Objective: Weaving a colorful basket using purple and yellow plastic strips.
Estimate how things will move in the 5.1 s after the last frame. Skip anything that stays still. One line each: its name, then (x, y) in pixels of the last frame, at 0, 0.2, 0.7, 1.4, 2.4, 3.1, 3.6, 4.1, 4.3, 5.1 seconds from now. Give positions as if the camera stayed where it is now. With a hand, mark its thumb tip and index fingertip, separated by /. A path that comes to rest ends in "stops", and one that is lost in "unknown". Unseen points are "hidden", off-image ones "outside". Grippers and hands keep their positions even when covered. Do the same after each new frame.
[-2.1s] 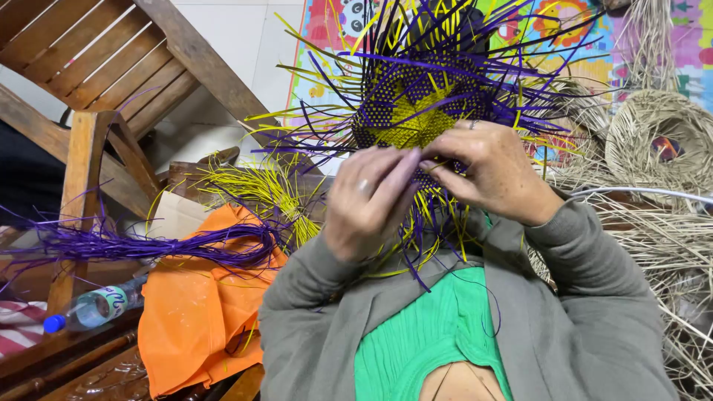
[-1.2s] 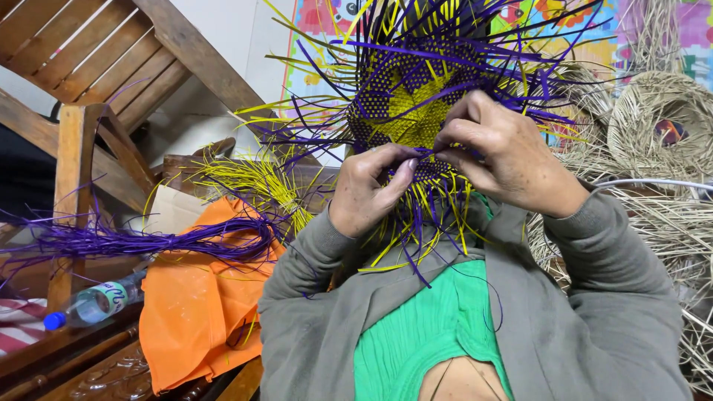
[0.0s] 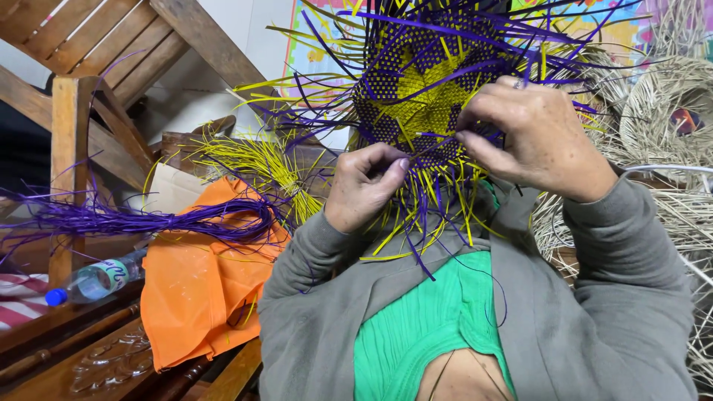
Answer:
purple and yellow woven basket: (428, 95) (424, 91) (434, 88) (434, 102) (435, 76) (457, 75) (464, 76) stops
left hand: (404, 165)/(404, 164) (393, 161)/(396, 161) (387, 163)/(387, 155) (338, 176)/(343, 177) (354, 135)/(355, 126) (380, 123)/(382, 117) (384, 120)/(384, 114) (380, 114)/(387, 113) (391, 120)/(392, 111) (390, 121)/(388, 120)
right hand: (464, 139)/(470, 124) (447, 138)/(440, 115) (401, 161)/(417, 157) (503, 91)/(504, 82) (374, 124)/(378, 116) (407, 105)/(412, 99) (405, 103)/(415, 100) stops

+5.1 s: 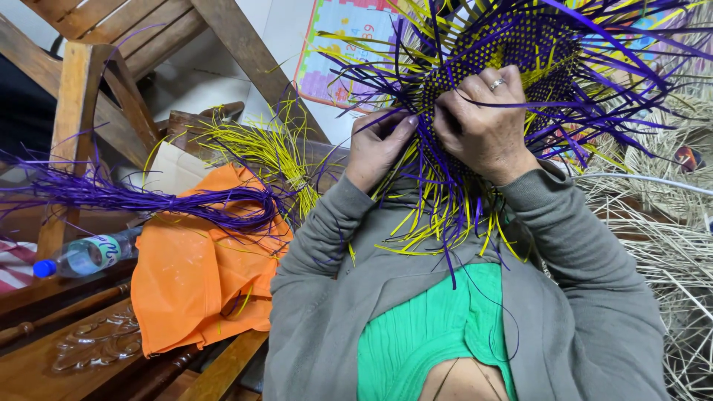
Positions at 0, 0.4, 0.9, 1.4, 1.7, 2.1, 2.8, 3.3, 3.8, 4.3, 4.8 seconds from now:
purple and yellow woven basket: (499, 82) (497, 84) (502, 83) (507, 88) (516, 89) (513, 89) (513, 92) (518, 99) stops
left hand: (414, 122)/(412, 120) (408, 120)/(409, 116) (410, 123)/(410, 118) (416, 126)/(418, 124) (422, 130)/(420, 122) (420, 125)/(425, 122) (423, 126)/(424, 123) (430, 136)/(429, 130) (426, 138)/(425, 126) (431, 126)/(430, 126) (433, 136)/(431, 125)
right hand: (435, 108)/(448, 106) (442, 134)/(427, 111) (419, 123)/(425, 110) (442, 130)/(434, 122) (433, 123)/(436, 110) (439, 139)/(435, 126) (444, 140)/(435, 125) (436, 136)/(440, 125) (441, 141)/(437, 125) (449, 148)/(441, 135) (458, 129)/(451, 118)

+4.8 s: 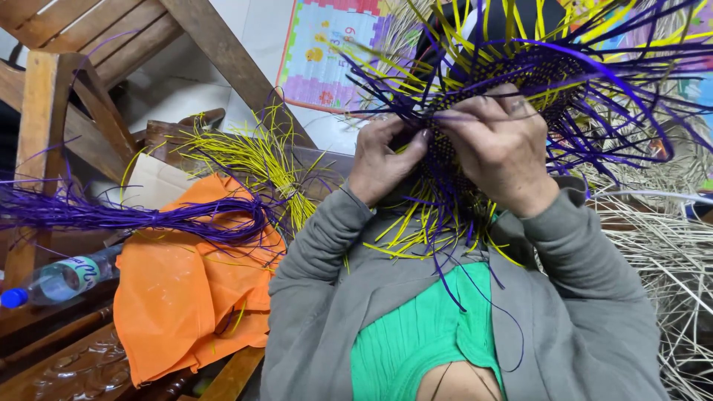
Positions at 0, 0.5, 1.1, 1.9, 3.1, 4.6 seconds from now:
left hand: (425, 136)/(422, 125) (427, 144)/(422, 131) (422, 126)/(421, 125) (428, 136)/(426, 121) (420, 126)/(419, 127) (403, 127)/(407, 130)
right hand: (449, 129)/(443, 118) (447, 132)/(445, 118) (436, 162)/(436, 151) (448, 140)/(440, 127) (428, 155)/(427, 148) (446, 149)/(441, 121)

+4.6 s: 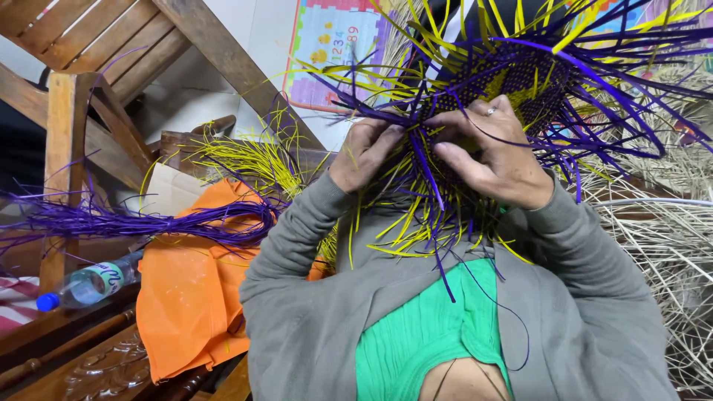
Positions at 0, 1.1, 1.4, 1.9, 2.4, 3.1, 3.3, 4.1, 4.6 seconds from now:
left hand: (398, 131)/(403, 134) (410, 132)/(412, 129) (409, 134)/(410, 130) (408, 141)/(409, 138) (413, 133)/(415, 127) (411, 137)/(409, 124) (410, 140)/(407, 126) (416, 129)/(416, 129) (417, 131)/(417, 131)
right hand: (440, 151)/(433, 123) (438, 126)/(450, 125) (433, 145)/(422, 133) (419, 139)/(421, 127) (435, 139)/(429, 135) (428, 131)/(425, 121) (425, 131)/(424, 122) (439, 158)/(432, 148) (437, 135)/(439, 126)

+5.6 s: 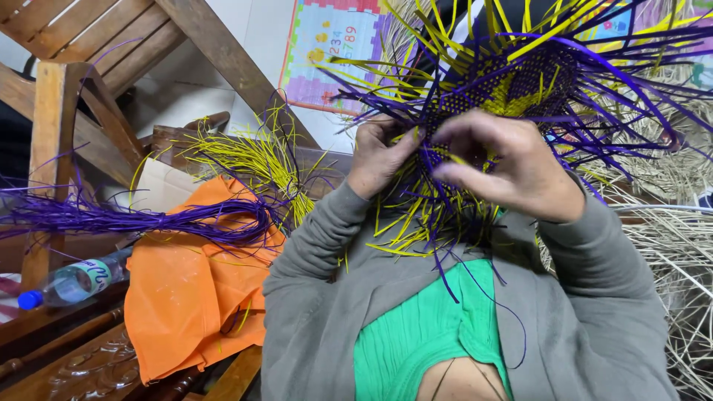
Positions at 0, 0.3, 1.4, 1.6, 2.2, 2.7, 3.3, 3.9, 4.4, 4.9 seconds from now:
left hand: (420, 132)/(423, 123) (419, 136)/(415, 126) (420, 128)/(420, 123) (421, 134)/(421, 119) (422, 133)/(421, 121) (426, 128)/(422, 116) (417, 116)/(420, 128) (398, 129)/(402, 114) (411, 126)/(413, 124) (413, 132)/(412, 130)
right hand: (439, 176)/(442, 146) (432, 133)/(438, 122) (564, 243)/(518, 231) (450, 218)/(440, 157) (444, 140)/(436, 124) (439, 127)/(428, 111) (423, 153)/(412, 146) (456, 147)/(447, 129) (435, 133)/(437, 114) (423, 125)/(425, 114)

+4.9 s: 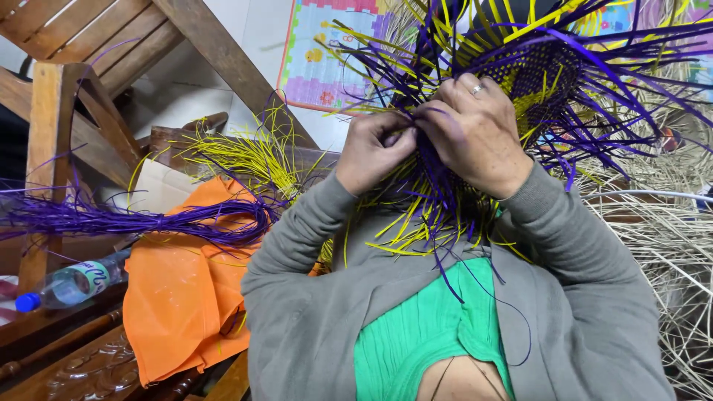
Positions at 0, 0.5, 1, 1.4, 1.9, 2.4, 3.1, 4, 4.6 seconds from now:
left hand: (412, 133)/(411, 130) (413, 125)/(418, 123) (416, 126)/(419, 125) (414, 126)/(416, 118) (417, 128)/(418, 124) (418, 132)/(420, 123) (418, 126)/(418, 117) (421, 120)/(426, 120) (423, 125)/(419, 111)
right hand: (422, 125)/(425, 115) (437, 144)/(428, 138) (429, 124)/(427, 115) (426, 126)/(427, 117) (440, 127)/(440, 121) (432, 134)/(431, 125) (427, 114)/(425, 106) (439, 110)/(437, 105) (446, 122)/(436, 110)

